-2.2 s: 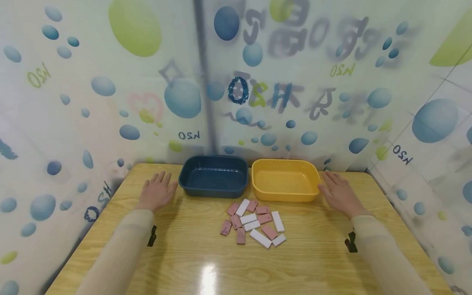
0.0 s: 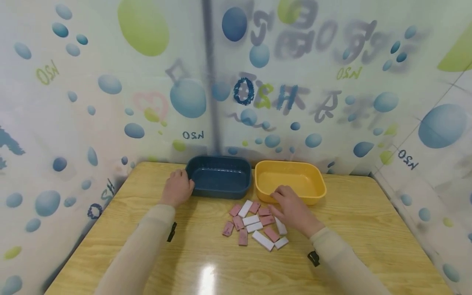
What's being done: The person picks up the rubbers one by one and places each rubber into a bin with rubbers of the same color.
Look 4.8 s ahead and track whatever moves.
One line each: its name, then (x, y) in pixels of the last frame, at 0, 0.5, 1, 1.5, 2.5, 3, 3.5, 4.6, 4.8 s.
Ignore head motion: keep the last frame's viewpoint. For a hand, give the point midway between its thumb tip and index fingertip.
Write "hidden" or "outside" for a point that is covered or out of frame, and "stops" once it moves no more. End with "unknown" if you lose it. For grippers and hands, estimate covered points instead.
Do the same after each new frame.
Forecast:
white rectangular rubber: (280, 225) (280, 225) (280, 225) (280, 222) (279, 213) (268, 199) (260, 191) (250, 188) (249, 187)
right hand: (266, 202) (271, 212) (277, 225) (280, 233) (280, 218) (272, 205) (264, 197) (251, 193) (250, 192)

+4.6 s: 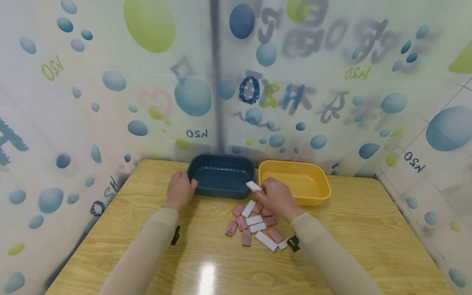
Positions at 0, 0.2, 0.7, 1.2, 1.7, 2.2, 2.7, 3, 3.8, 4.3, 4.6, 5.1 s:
white rectangular rubber: (254, 188) (254, 187) (251, 185) (250, 184) (244, 187) (239, 190) stops
right hand: (256, 193) (254, 192) (250, 189) (248, 188) (247, 188) (251, 189) (257, 194) (264, 200) (276, 208) (278, 218) (280, 227) (284, 241)

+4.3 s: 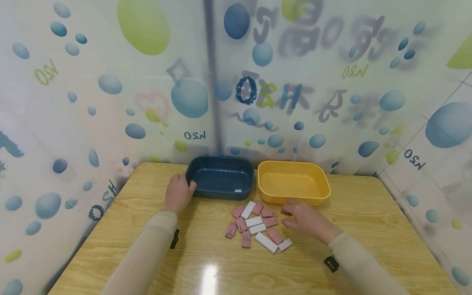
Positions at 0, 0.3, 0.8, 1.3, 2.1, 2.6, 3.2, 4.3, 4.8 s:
short white rubber: (285, 244) (285, 244) (285, 244) (286, 244) (285, 243) (286, 240) (281, 226) (264, 196) (256, 193)
right hand: (278, 219) (280, 228) (284, 242) (288, 245) (287, 241) (286, 238) (277, 226) (263, 198) (255, 195)

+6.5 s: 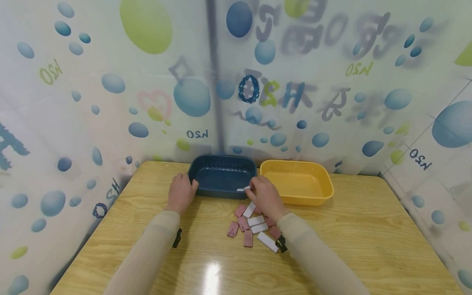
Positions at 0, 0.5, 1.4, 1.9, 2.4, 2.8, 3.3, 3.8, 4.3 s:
right hand: (244, 190) (246, 192) (257, 202) (265, 210) (267, 221) (270, 227) (271, 236) (272, 246) (276, 250)

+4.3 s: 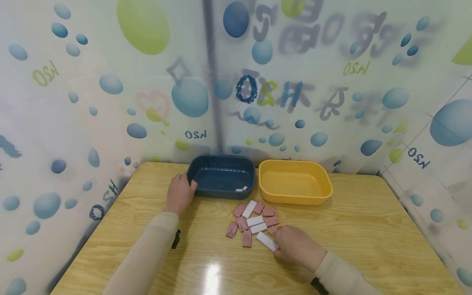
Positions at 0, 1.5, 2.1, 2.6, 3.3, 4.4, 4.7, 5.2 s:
white rectangular rubber: (267, 242) (267, 238) (267, 233) (263, 216) (260, 198) (256, 183) stops
right hand: (274, 250) (273, 242) (264, 230) (263, 217) (258, 201) (258, 184) stops

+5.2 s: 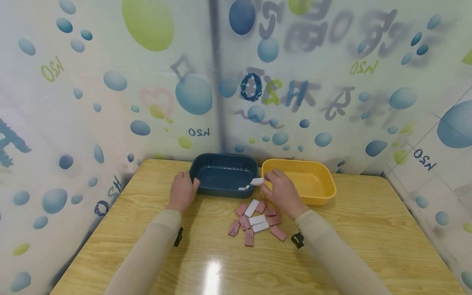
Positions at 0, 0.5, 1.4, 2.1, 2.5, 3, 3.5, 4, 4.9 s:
right hand: (260, 183) (257, 184) (253, 186) (257, 188) (258, 191) (260, 195) (261, 205) (261, 218) (262, 226)

